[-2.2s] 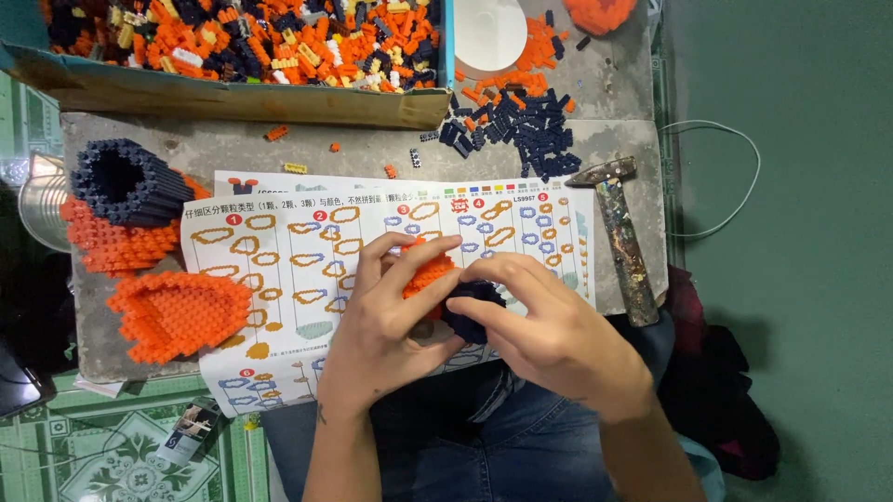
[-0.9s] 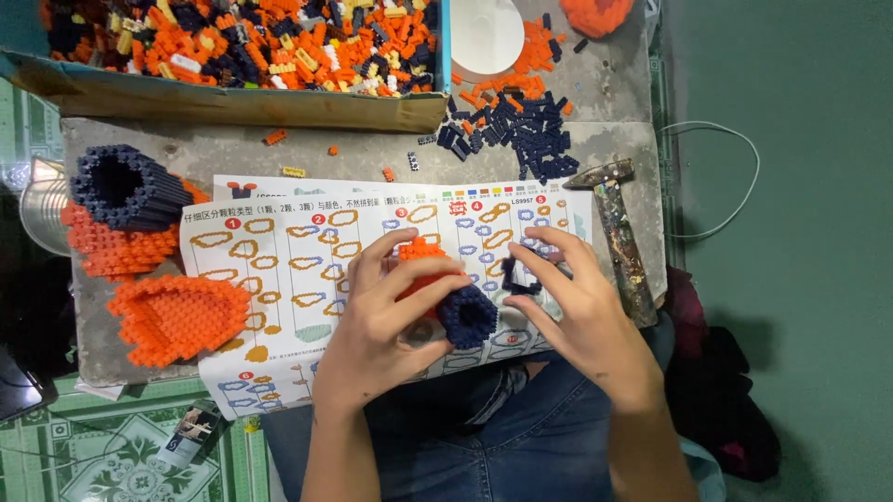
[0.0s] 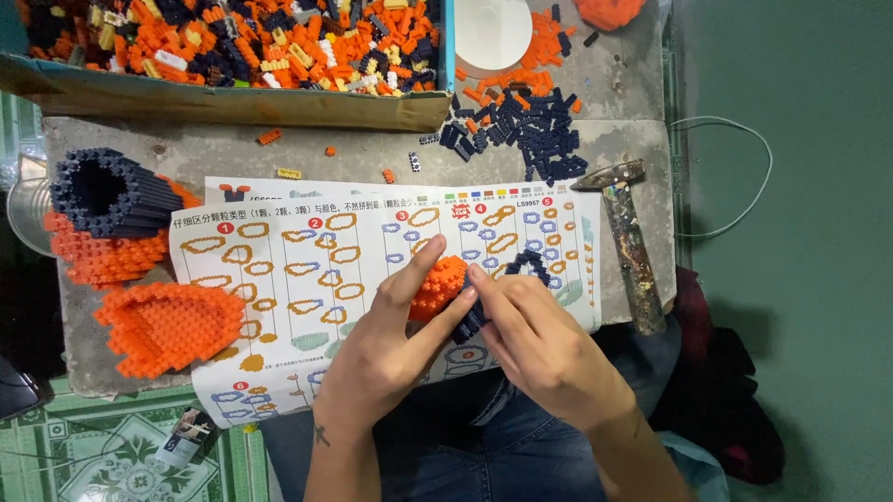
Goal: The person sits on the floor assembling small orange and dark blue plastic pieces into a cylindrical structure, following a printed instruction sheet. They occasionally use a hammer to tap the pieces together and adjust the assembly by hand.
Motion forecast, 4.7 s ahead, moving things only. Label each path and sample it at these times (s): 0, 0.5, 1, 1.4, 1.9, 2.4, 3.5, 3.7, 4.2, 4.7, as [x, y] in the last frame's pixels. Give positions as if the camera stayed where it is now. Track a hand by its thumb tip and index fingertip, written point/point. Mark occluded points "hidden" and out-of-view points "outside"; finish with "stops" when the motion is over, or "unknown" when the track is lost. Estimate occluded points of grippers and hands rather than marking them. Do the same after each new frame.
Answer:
orange and dark blue brick assembly: [449, 296] [465, 300] [460, 303] [457, 301] [456, 297] [453, 293] [393, 261] [380, 261] [393, 290] [393, 290]
dark blue brick ring: [527, 269] [527, 269] [527, 269] [527, 269] [527, 269] [527, 269] [527, 269] [531, 278] [544, 337] [562, 350]
left hand: [460, 324]/[472, 284] [456, 373]/[395, 269] [480, 351]/[445, 285] [477, 347]/[441, 282] [479, 342]/[438, 271] [472, 339]/[437, 264] [423, 290]/[387, 235] [399, 281]/[365, 242] [505, 347]/[498, 315] [531, 363]/[536, 339]
right hand: [484, 328]/[468, 270] [502, 324]/[503, 263] [493, 332]/[494, 261] [492, 328]/[496, 253] [489, 324]/[487, 251] [486, 325]/[484, 241] [550, 241]/[537, 216] [534, 270]/[526, 238] [542, 327]/[533, 301] [541, 353]/[538, 339]

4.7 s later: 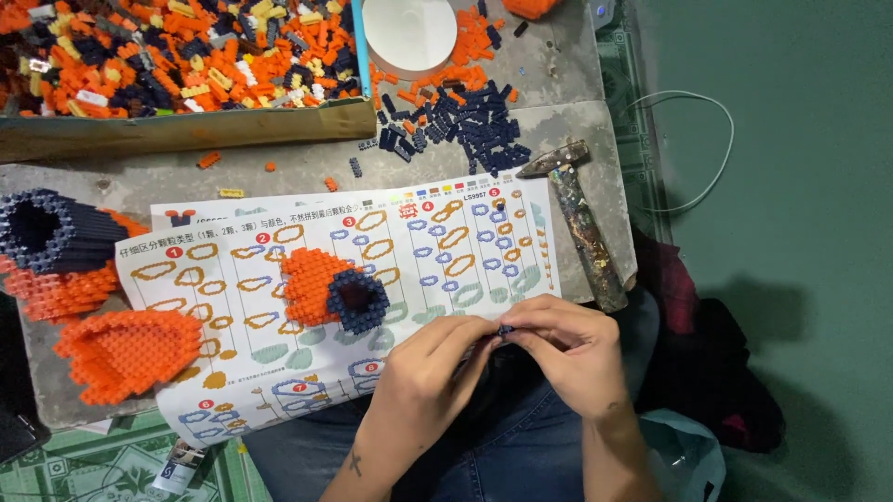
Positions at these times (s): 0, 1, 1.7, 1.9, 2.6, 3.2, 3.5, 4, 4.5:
dark blue brick ring: [504, 332] [484, 333] [483, 339] [486, 341] [501, 314] [489, 295] [493, 289] [493, 306] [496, 300]
left hand: [492, 349]/[492, 325] [478, 344]/[482, 326] [487, 354]/[488, 330] [488, 355]/[490, 338] [483, 352]/[479, 284] [465, 331]/[457, 286] [451, 329]/[450, 290] [461, 339]/[459, 285] [480, 345]/[464, 299]
right hand: [512, 339]/[506, 325] [497, 354]/[502, 330] [499, 355]/[500, 334] [499, 361]/[503, 339] [513, 329]/[521, 293] [490, 339]/[502, 276] [491, 335]/[505, 272] [503, 347]/[500, 280] [522, 324]/[509, 281]

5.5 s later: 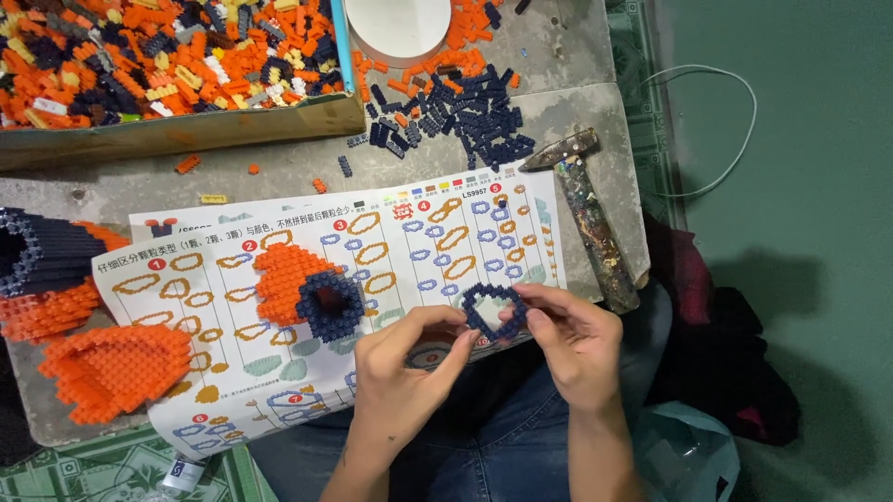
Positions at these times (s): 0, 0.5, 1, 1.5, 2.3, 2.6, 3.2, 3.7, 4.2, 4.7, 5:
orange and dark blue brick assembly: [307, 290] [307, 290] [307, 290] [307, 290] [307, 290] [307, 290] [307, 290] [283, 296] [367, 441] outside outside
dark blue brick ring: [494, 311] [504, 322] [507, 328] [502, 319] [509, 370] [495, 389] [476, 303] [502, 232] [508, 242] stops
left hand: [470, 341]/[461, 318] [488, 365]/[478, 305] [489, 365]/[487, 306] [483, 353]/[472, 306] [499, 389]/[518, 363] [485, 402]/[497, 381] [312, 353]/[283, 326] [297, 323]/[286, 259] [399, 452]/[342, 408] outside/[416, 494] outside/[437, 500]
right hand: [529, 319]/[520, 288] [518, 328]/[500, 284] [507, 325]/[513, 284] [519, 332]/[520, 276] [515, 373]/[518, 360] [508, 391]/[505, 379] [502, 300]/[500, 288] [472, 273]/[480, 239] [396, 430]/[426, 406] outside/[446, 488] outside/[465, 487]

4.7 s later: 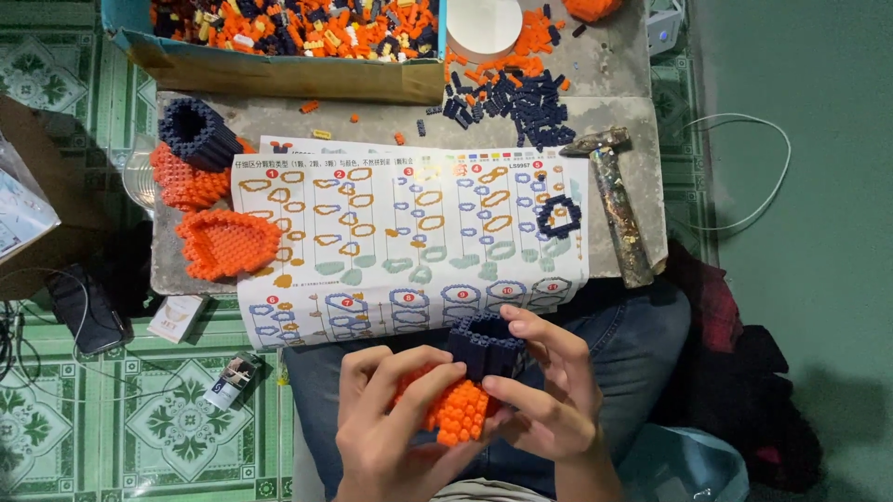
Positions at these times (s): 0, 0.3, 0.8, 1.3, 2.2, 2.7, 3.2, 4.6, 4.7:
orange and dark blue brick assembly: [460, 379] [474, 388] [481, 385] [484, 381] [465, 339] [344, 269] [346, 279] [353, 187] [354, 187]
left hand: [489, 420]/[463, 371] [503, 430]/[479, 382] [507, 432]/[484, 381] [503, 434]/[487, 377] [469, 376]/[457, 331] [359, 299]/[324, 274] [363, 308]/[328, 283] [374, 214]/[339, 199] [378, 215]/[342, 199]
right hand: [478, 407]/[486, 384] [495, 415]/[501, 387] [493, 413]/[505, 376] [490, 410]/[510, 368] [480, 367]/[492, 351] [482, 329]/[476, 303] [479, 322]/[476, 303] [417, 230]/[409, 188] [417, 230]/[407, 189]

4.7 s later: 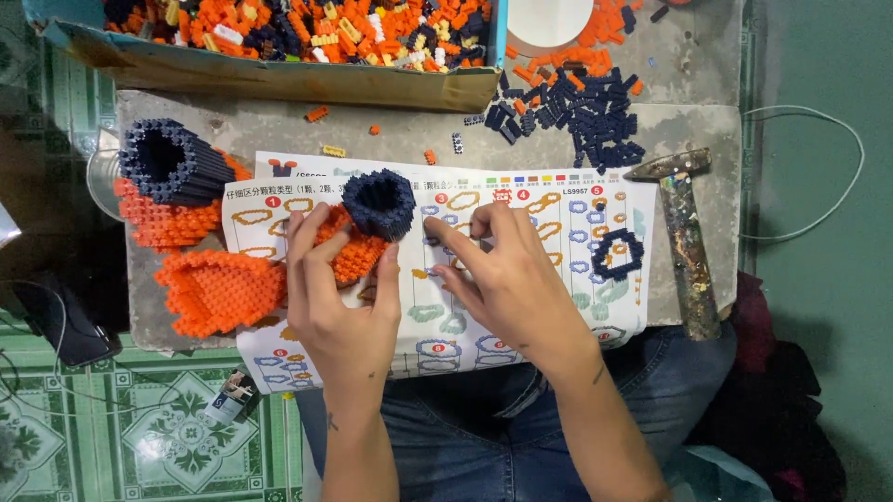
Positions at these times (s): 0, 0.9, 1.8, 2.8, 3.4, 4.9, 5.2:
orange and dark blue brick assembly: [364, 223] [370, 231] [376, 230] [378, 232] [401, 257] stops
dark blue brick ring: [617, 254] [617, 254] [617, 254] [625, 270] [627, 269] [593, 285] [581, 278]
left hand: [393, 252]/[349, 240] [390, 258]/[359, 244] [389, 258]/[362, 242] [389, 267]/[367, 245] [391, 283]/[346, 241] [592, 280]/[600, 273] [595, 283]/[597, 268]
right hand: [440, 269]/[430, 222] [530, 313]/[520, 291] [529, 264]/[520, 224] [566, 301]/[575, 257] [592, 282]/[608, 230] [595, 272]/[589, 255] [591, 273]/[580, 264]

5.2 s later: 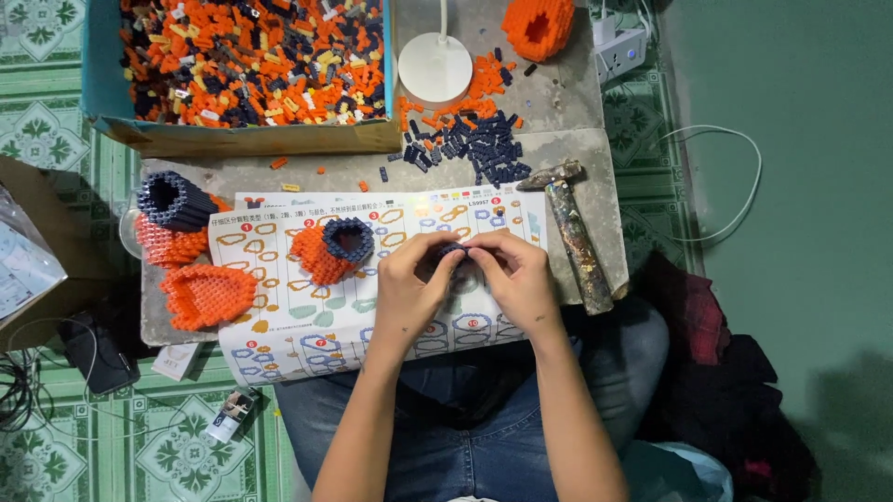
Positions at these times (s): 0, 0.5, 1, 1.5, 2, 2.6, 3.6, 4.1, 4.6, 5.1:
dark blue brick ring: [455, 252] [451, 255] [462, 272] [451, 257] [457, 257] [458, 250] [429, 244] [440, 245] [451, 263] [453, 255]
left hand: [460, 252]/[460, 242] [455, 253]/[454, 251] [459, 276]/[462, 271] [446, 260]/[445, 247] [452, 263]/[450, 249] [465, 271]/[459, 237] [444, 258]/[448, 240] [446, 261]/[444, 241] [441, 268]/[456, 269] [426, 257]/[427, 210]
right hand: [472, 253]/[463, 246] [466, 258]/[458, 252] [465, 263]/[461, 260] [466, 263]/[460, 253] [466, 264]/[464, 259] [480, 255]/[476, 243] [466, 229]/[459, 204] [462, 259]/[460, 251] [485, 234]/[474, 204] [478, 270]/[470, 263]

